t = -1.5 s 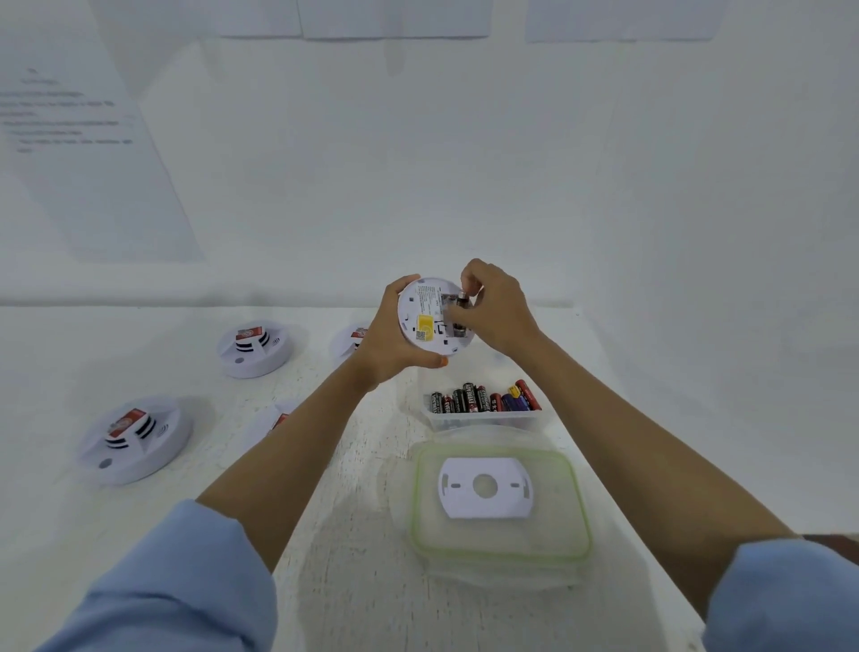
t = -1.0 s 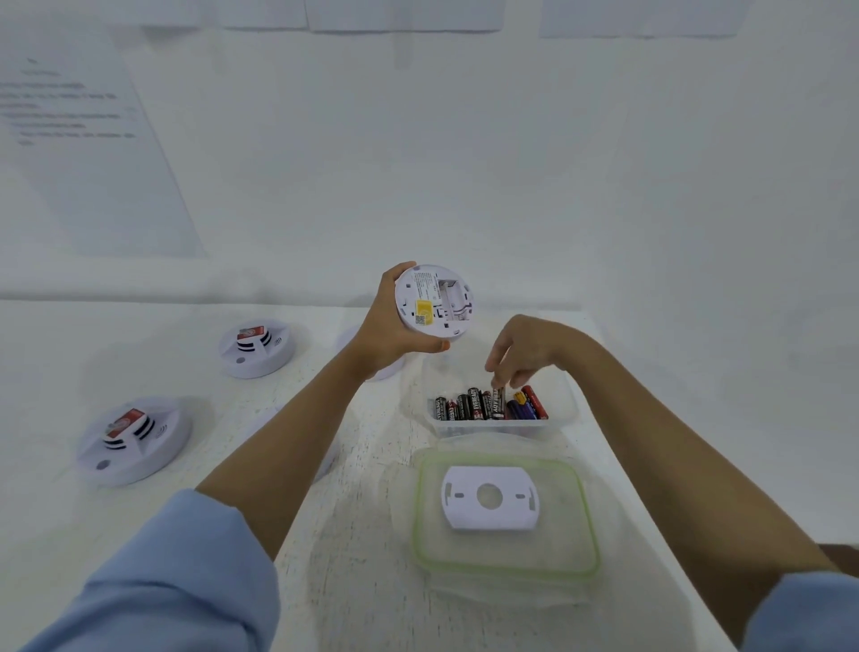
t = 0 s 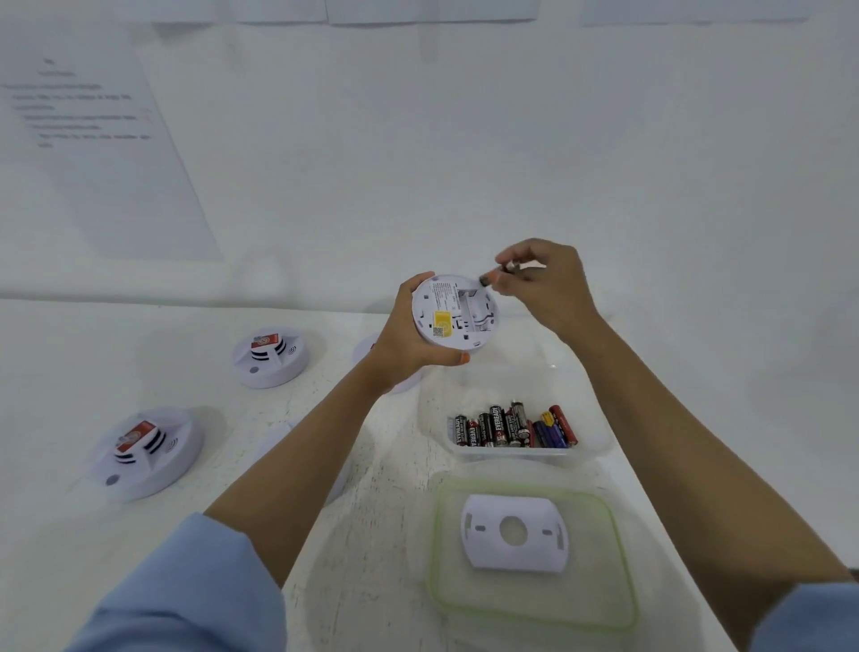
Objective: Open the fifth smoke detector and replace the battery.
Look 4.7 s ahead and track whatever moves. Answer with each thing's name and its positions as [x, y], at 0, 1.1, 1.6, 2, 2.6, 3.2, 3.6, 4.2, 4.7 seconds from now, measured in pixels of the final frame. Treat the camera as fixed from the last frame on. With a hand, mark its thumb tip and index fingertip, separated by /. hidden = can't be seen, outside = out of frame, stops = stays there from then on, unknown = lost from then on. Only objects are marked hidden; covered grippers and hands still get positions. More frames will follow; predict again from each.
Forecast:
white round smoke detector: [454, 313] [458, 325] [440, 309] [437, 308] [444, 322] [450, 327] [445, 322] [453, 314] [458, 319]
black AA battery: [499, 273] [470, 323] [450, 306] [449, 307] [457, 318] [464, 324] [458, 318] [465, 312] [472, 315]
blue and yellow battery: hidden hidden hidden [474, 354] [477, 305] [475, 305] [472, 316] [478, 309] [484, 318]
left hand: [465, 367]/[440, 285] [458, 385]/[450, 292] [445, 364]/[429, 280] [446, 361]/[427, 282] [455, 380]/[434, 289] [445, 388]/[438, 296] [444, 383]/[434, 292] [462, 377]/[441, 284] [465, 387]/[445, 289]
right hand: [492, 277]/[497, 263] [471, 348]/[475, 321] [463, 358]/[469, 354] [469, 340]/[463, 338] [481, 310]/[483, 280] [464, 317]/[471, 286] [473, 319]/[475, 306] [474, 302]/[469, 283] [490, 309]/[478, 288]

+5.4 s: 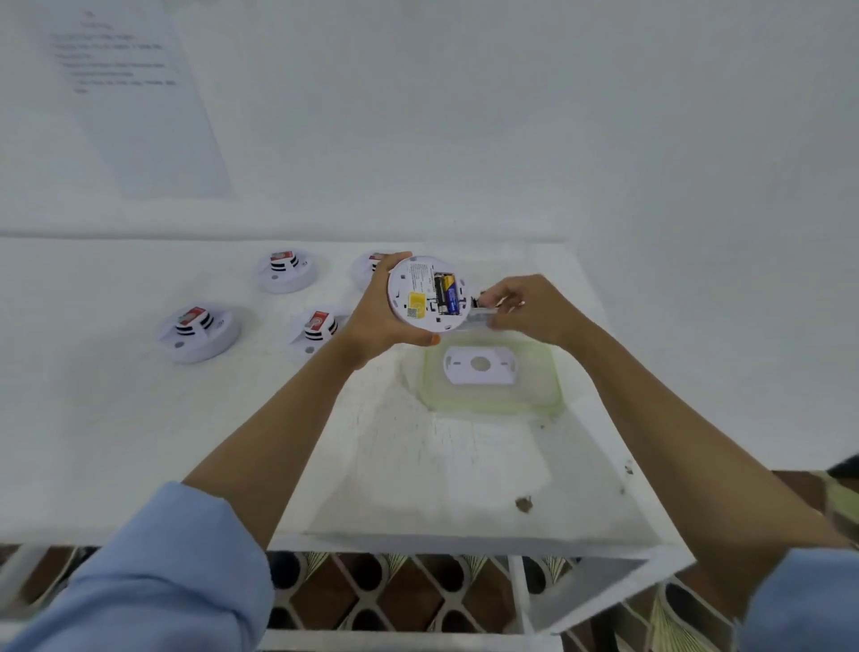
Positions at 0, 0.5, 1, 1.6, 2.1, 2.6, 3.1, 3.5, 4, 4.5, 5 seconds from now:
white round smoke detector: [429, 294] [421, 304] [424, 298] [426, 288] [435, 249] [437, 234] [436, 238] [420, 227] [323, 226] [184, 244] [145, 250]
white mounting plate: [479, 364] [472, 363] [473, 369] [508, 316] [443, 245] [441, 229] [439, 234] hidden hidden hidden hidden
left hand: [437, 349]/[418, 267] [424, 359]/[406, 274] [434, 353]/[412, 269] [437, 340]/[416, 258] [441, 294]/[432, 221] [438, 277]/[434, 209] [447, 276]/[428, 212] [439, 262]/[418, 189] [303, 240]/[297, 207] [174, 257]/[171, 219] [139, 268]/[138, 231]
right hand: [486, 323]/[481, 303] [478, 387]/[472, 333] [479, 389]/[468, 352] [513, 337]/[503, 300] [442, 270]/[427, 223] [442, 251]/[422, 210] [438, 253]/[425, 212] [402, 232]/[413, 201] [327, 223]/[343, 199] [173, 259]/[205, 219] [135, 269]/[155, 237]

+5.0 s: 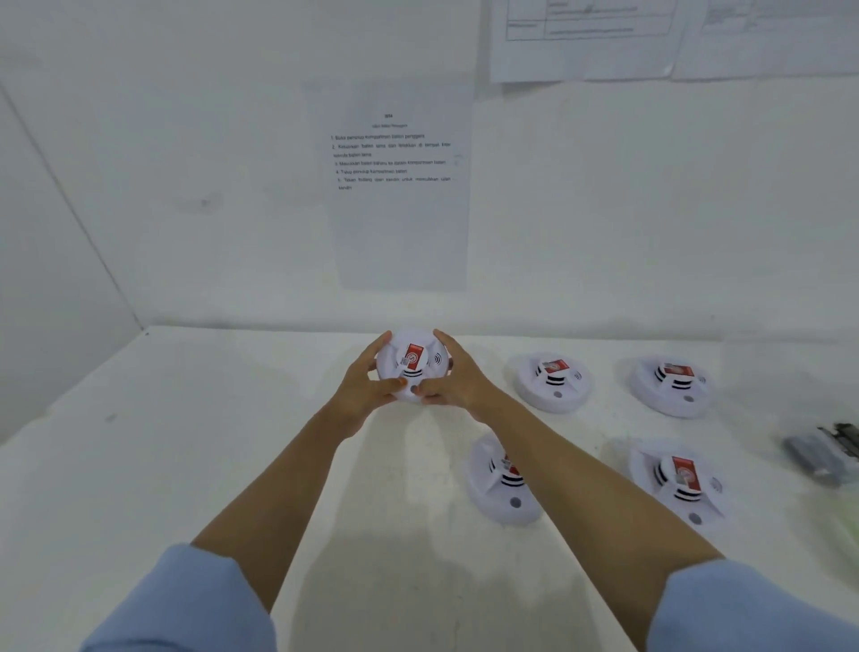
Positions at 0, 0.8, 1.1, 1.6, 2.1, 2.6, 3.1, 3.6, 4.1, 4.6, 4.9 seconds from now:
right hand: [419, 390]/[423, 346] [408, 398]/[424, 384] [413, 394]/[422, 379] [413, 390]/[423, 346] stops

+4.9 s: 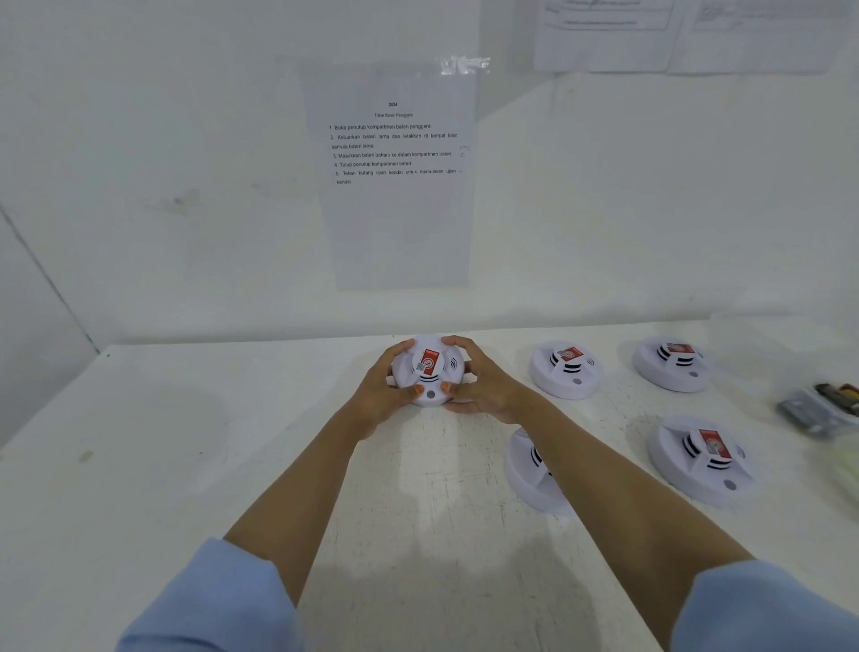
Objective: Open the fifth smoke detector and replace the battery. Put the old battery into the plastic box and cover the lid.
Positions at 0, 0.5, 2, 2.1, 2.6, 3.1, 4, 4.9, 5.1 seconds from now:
clear green-rimmed lid: [843, 479] [843, 479] [843, 479] [843, 479] [843, 479] [843, 479] [743, 458] [753, 394] [750, 353]
left hand: [426, 385]/[417, 346] [424, 385]/[414, 346] [476, 350]/[471, 328] [499, 353]/[489, 331] [599, 370]/[582, 352] [696, 398]/[676, 373] [835, 496]/[851, 484] outside outside
right hand: [434, 388]/[438, 347] [435, 386]/[437, 346] [504, 354]/[497, 330] [526, 354]/[518, 328] [643, 374]/[628, 362] [741, 402]/[714, 399] outside outside outside

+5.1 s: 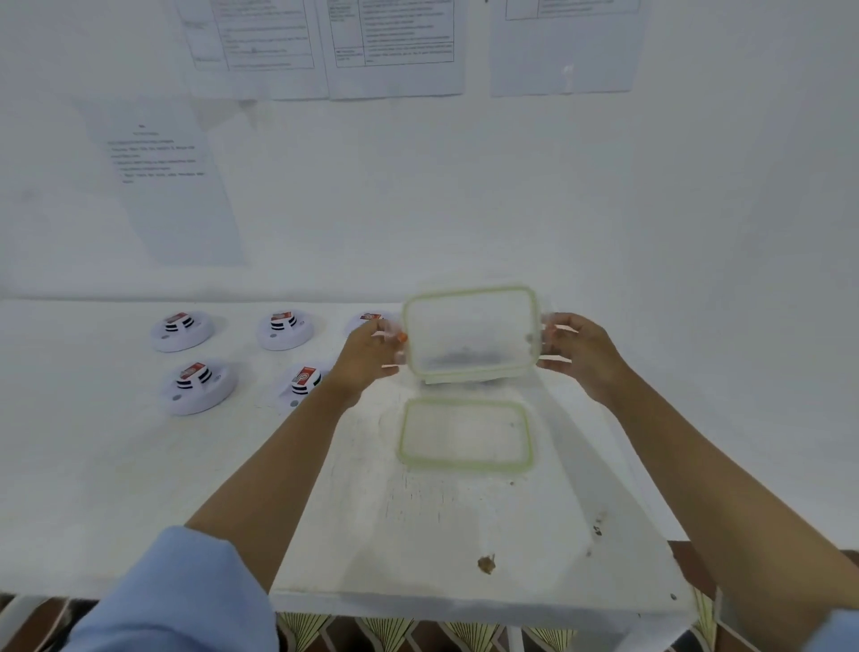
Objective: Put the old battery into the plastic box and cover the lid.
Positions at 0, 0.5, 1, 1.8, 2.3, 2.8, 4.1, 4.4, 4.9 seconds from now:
clear green-rimmed lid: [471, 331] [466, 295] [467, 302] [463, 303] stops
left hand: [401, 335]/[399, 337] [418, 295]/[398, 288] [426, 303]/[406, 299] [421, 300]/[403, 294] [422, 297]/[412, 302] [422, 299]/[408, 293] [453, 320]/[460, 290] [454, 318]/[459, 290] [455, 289]/[457, 277]
right hand: [544, 335]/[542, 327] [504, 287]/[514, 286] [502, 294]/[507, 297] [501, 296]/[510, 293] [505, 292]/[518, 283] [505, 294]/[510, 284] [462, 282]/[462, 282] [463, 282]/[462, 286] [463, 266]/[464, 255]

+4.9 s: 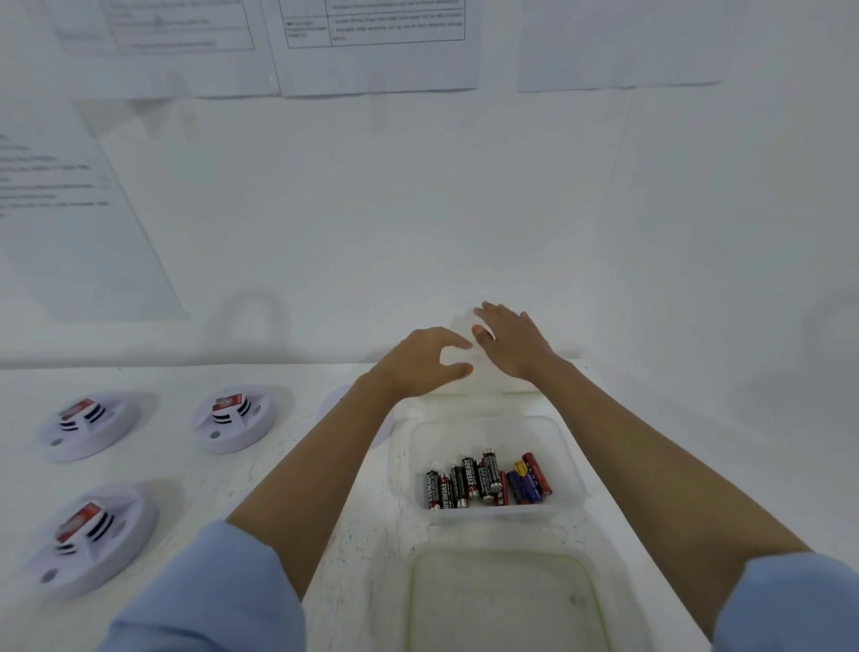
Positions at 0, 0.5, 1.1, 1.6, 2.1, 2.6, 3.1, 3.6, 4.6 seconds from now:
clear green-rimmed lid: [507, 605] [507, 605] [507, 605] [501, 604] [521, 500] [490, 451] [490, 465] [485, 470] [479, 472]
left hand: [471, 366]/[471, 343] [460, 394]/[450, 361] [414, 555]/[434, 522] [381, 643]/[419, 623] [435, 505]/[435, 510] [418, 448]/[422, 445] [422, 457]/[420, 460] [413, 460]/[390, 440] [425, 466]/[404, 478]
right hand: [478, 325]/[476, 305] [502, 399]/[497, 363] [651, 579]/[579, 547] [631, 651]/[584, 620] [622, 500]/[622, 482] [554, 440]/[570, 440] [560, 464]/[557, 446] [561, 464]/[561, 460] [556, 463]/[570, 432]

